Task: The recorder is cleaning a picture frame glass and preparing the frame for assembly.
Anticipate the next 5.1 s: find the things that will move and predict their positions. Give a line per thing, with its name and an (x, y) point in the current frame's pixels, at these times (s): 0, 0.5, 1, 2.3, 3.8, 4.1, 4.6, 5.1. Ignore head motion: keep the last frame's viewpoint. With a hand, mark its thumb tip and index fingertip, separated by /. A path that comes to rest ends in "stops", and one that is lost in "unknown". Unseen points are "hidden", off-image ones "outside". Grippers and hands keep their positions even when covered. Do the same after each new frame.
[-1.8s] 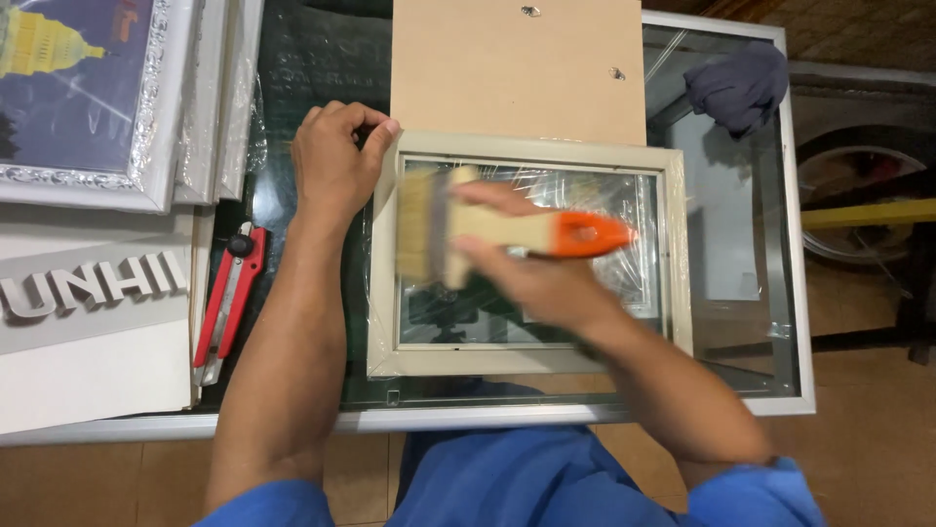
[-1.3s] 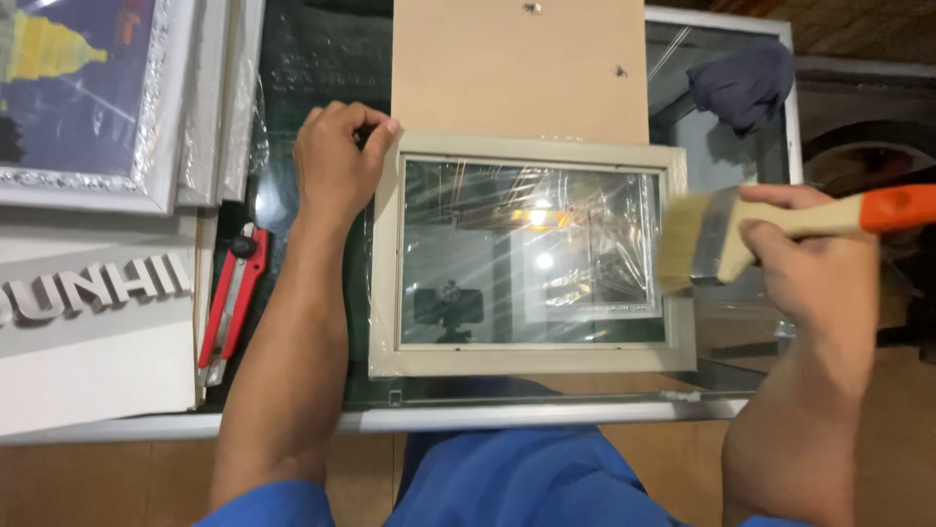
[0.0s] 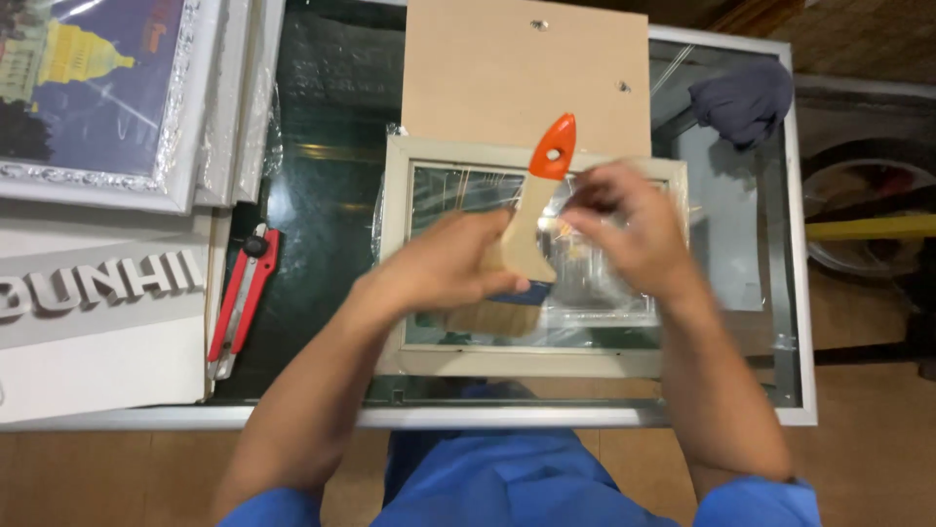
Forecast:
paintbrush with orange-tipped handle: (524, 239) (464, 186) (464, 156) (572, 169) (598, 107) (678, 260) (583, 112) (662, 83)
left hand: (516, 289)/(509, 249) (485, 226)/(475, 198) (479, 178)/(474, 149) (573, 185)/(556, 166) (581, 139)/(589, 108) (666, 280)/(651, 255) (592, 149)/(574, 128) (646, 111)/(651, 79)
right hand: (566, 222)/(578, 185) (667, 143)/(653, 153) (672, 144)/(658, 153) (678, 141)/(665, 145) (678, 147)/(665, 154) (671, 149)/(659, 151) (674, 143)/(660, 150) (691, 130)/(664, 148)

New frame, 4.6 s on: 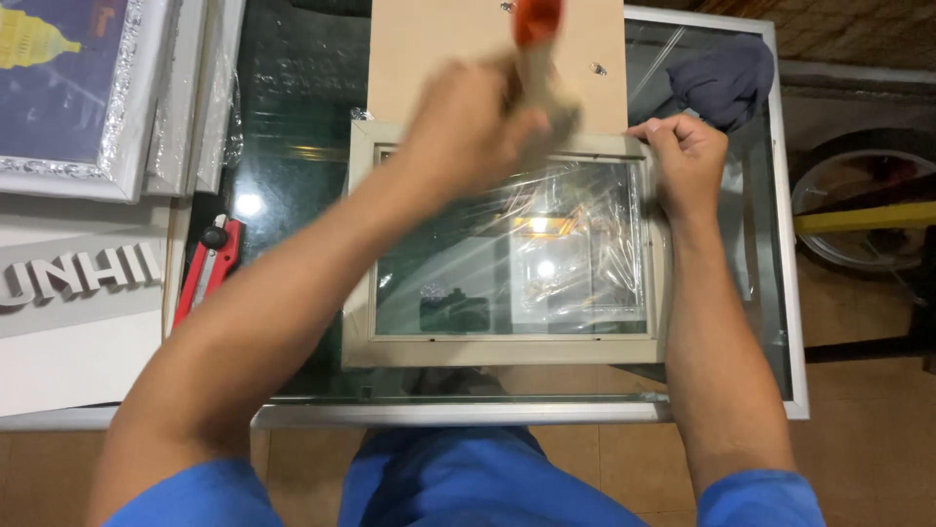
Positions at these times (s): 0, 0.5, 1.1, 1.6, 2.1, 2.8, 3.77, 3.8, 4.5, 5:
paintbrush with orange-tipped handle: (544, 91) (629, 61) (661, 84) (634, 101) (568, 169) (532, 56) (446, 78) (438, 52) (387, 60) (581, 156)
left hand: (555, 130)/(536, 108) (614, 90)/(617, 57) (641, 117)/(653, 88) (605, 129)/(619, 101) (557, 191)/(550, 165) (526, 95)/(526, 67) (438, 98)/(436, 61) (433, 92)/(427, 57) (408, 87)/(401, 32) (606, 175)/(602, 141)
right hand: (651, 127)/(637, 135) (668, 114)/(642, 133) (713, 113)/(681, 138) (719, 109)/(664, 115) (712, 105)/(658, 109) (705, 107)/(661, 111) (700, 110)/(659, 115) (699, 111)/(659, 116) (698, 107)/(658, 113) (708, 104)/(655, 110)

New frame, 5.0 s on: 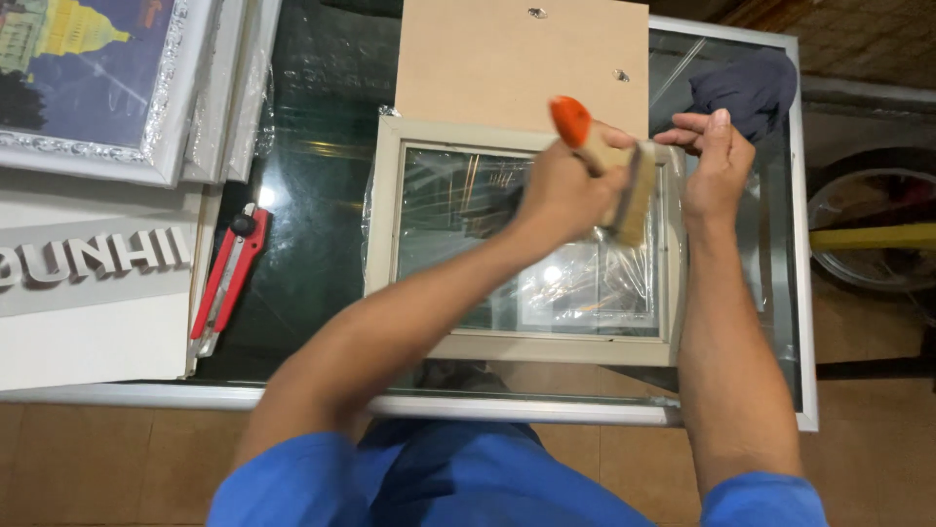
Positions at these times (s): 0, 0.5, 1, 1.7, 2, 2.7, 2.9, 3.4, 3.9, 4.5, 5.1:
paintbrush with orange-tipped handle: (603, 158) (385, 119) (580, 211) (624, 252) (527, 236) (637, 298) (497, 273) (417, 221) (520, 255) (550, 264) (573, 243)
left hand: (628, 178)/(624, 144) (415, 145)/(428, 93) (599, 228)/(614, 190) (632, 276)/(649, 239) (540, 259)/(557, 224) (634, 317)/(657, 285) (510, 294)/(529, 263) (413, 238)/(425, 213) (501, 270)/(515, 253) (535, 282)/(517, 261) (555, 264)/(554, 244)

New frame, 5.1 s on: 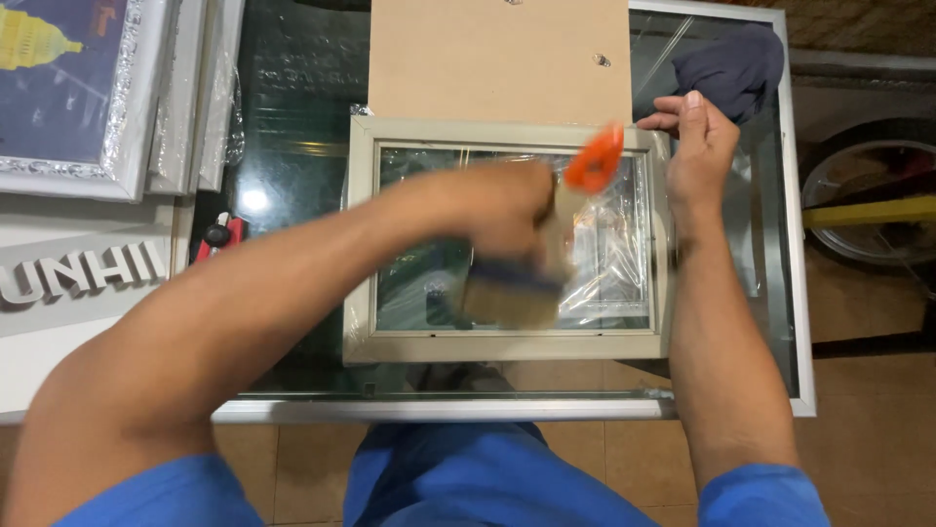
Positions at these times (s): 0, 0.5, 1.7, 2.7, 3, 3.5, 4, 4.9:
paintbrush with orange-tipped handle: (553, 237) (570, 266) (609, 188) (662, 263) (659, 15) (654, 183) (424, 75) (570, 159)
left hand: (535, 260)/(534, 240) (550, 283)/(540, 261) (590, 212)/(580, 200) (645, 268)/(625, 253) (630, 55)/(642, 30) (633, 199)/(626, 181) (437, 98)/(441, 57) (577, 172)/(581, 141)
right hand: (694, 97)/(656, 105) (692, 100)/(654, 108) (693, 97)/(656, 104) (706, 106)/(681, 98) (738, 103)/(662, 100) (771, 109)/(679, 84) (741, 99)/(668, 90) (719, 95)/(657, 92)

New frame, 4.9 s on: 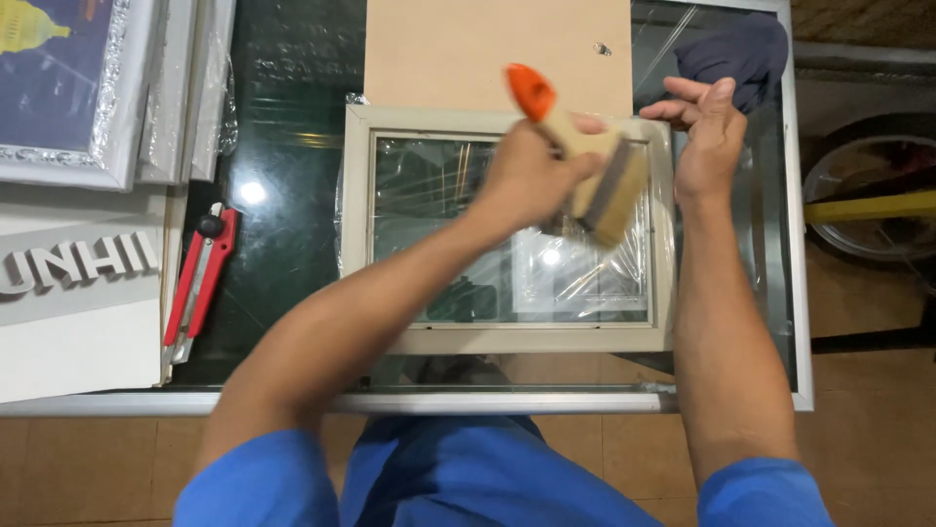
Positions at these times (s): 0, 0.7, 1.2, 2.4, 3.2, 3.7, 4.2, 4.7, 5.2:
paintbrush with orange-tipped handle: (578, 149) (534, 197) (310, 193) (381, 120) (469, 198) (523, 299) (538, 339) (635, 232) (598, 180)
left hand: (585, 163)/(590, 131) (546, 227)/(555, 184) (337, 227)/(348, 184) (345, 92)/(344, 85) (367, 96)/(357, 109) (366, 88)/(355, 103) (368, 92)/(356, 110) (378, 103)/(359, 113) (344, 100)/(347, 84)
right hand: (732, 86)/(668, 83) (723, 84)/(666, 84) (720, 82)/(666, 83) (425, 142)/(405, 115) (467, 194)/(436, 172) (508, 324)/(468, 293) (534, 341)/(506, 309) (626, 257)/(613, 230) (572, 200)/(566, 147)

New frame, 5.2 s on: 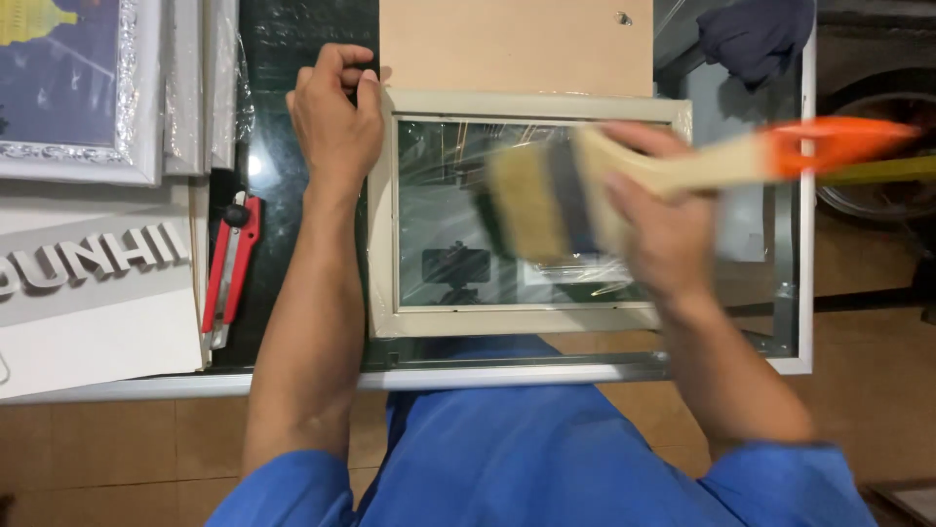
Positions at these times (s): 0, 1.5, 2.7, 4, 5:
paintbrush with orange-tipped handle: (643, 176) (836, 253) (743, 225) stops
dark navy cloth: (756, 38) (756, 38) (637, 194) (440, 146) (571, 158)
left hand: (368, 79)/(372, 62) (385, 74)/(377, 73) (383, 73)/(373, 90) stops
right hand: (614, 194)/(612, 140) (815, 227)/(828, 243) (642, 205)/(664, 154) (450, 194)/(442, 150) (562, 190)/(563, 152)

